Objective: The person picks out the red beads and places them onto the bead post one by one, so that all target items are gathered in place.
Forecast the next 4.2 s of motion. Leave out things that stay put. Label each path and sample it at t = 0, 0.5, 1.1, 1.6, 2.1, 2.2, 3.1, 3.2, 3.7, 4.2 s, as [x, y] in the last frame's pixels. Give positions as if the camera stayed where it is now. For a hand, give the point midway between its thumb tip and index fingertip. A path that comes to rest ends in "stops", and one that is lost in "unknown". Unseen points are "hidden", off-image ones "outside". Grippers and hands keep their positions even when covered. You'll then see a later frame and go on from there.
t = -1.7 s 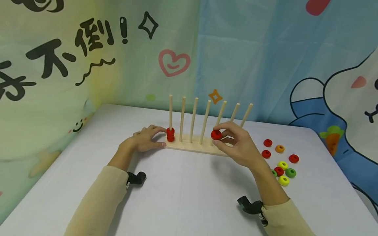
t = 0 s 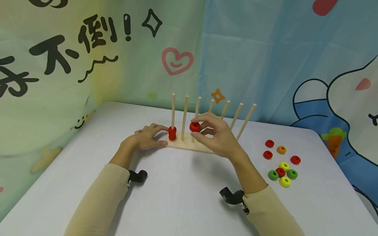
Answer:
red wooden bead: [195, 127] [184, 118] [176, 110] [178, 100] [177, 94] [176, 94] [173, 126] stops
right hand: [197, 129] [187, 121] [179, 112] [179, 103] [179, 96] [178, 96] [178, 100] [177, 103] [180, 113] [182, 121]

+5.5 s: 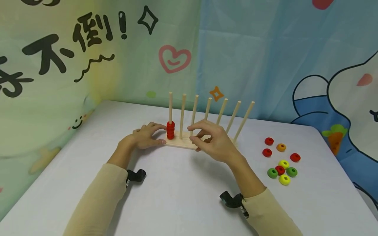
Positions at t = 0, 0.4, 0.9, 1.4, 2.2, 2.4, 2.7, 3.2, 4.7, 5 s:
right hand: [194, 136] [202, 138] [213, 141] [229, 140] [243, 142] [247, 143] [254, 143] [270, 141] [294, 149] [295, 152]

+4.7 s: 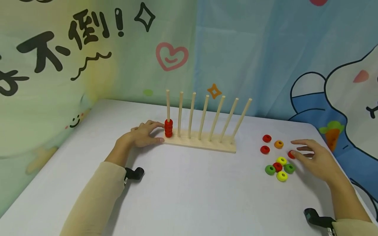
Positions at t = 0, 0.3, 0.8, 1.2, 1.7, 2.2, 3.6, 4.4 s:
red wooden bead: [292, 155] [292, 155] [294, 156] [293, 158] [295, 158] [297, 154] [283, 148] [267, 147]
right hand: [292, 146] [292, 149] [292, 154] [293, 157] [292, 156] [292, 153] [280, 147] [266, 146]

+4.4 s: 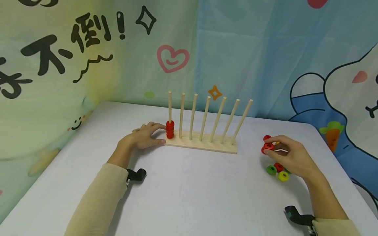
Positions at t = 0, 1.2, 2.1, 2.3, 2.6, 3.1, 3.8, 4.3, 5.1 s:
red wooden bead: [269, 147] [253, 143] [240, 143] [235, 143] [228, 144] [221, 144] [215, 141] [210, 136] [202, 136]
right hand: [267, 147] [251, 143] [240, 144] [235, 144] [228, 145] [223, 145] [216, 143] [210, 138] [203, 138]

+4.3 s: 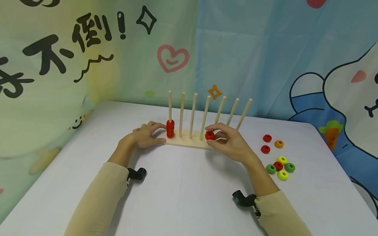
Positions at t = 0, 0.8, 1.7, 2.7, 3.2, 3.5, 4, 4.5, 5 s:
red wooden bead: [210, 136] [202, 135] [189, 131] [181, 123] [175, 116] [172, 111] [171, 98] [170, 94] [171, 92]
right hand: [210, 137] [203, 137] [191, 133] [181, 126] [177, 117] [174, 113] [171, 101] [170, 96] [171, 93]

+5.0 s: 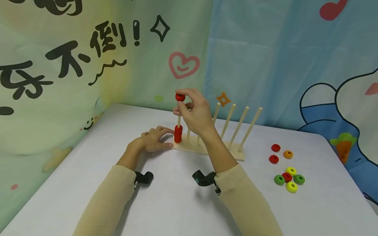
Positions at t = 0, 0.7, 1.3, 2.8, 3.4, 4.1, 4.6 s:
red wooden bead: [180, 97] [178, 124] stops
right hand: [181, 99] [182, 102] [182, 114] [203, 134] [215, 138] [229, 143] [237, 145]

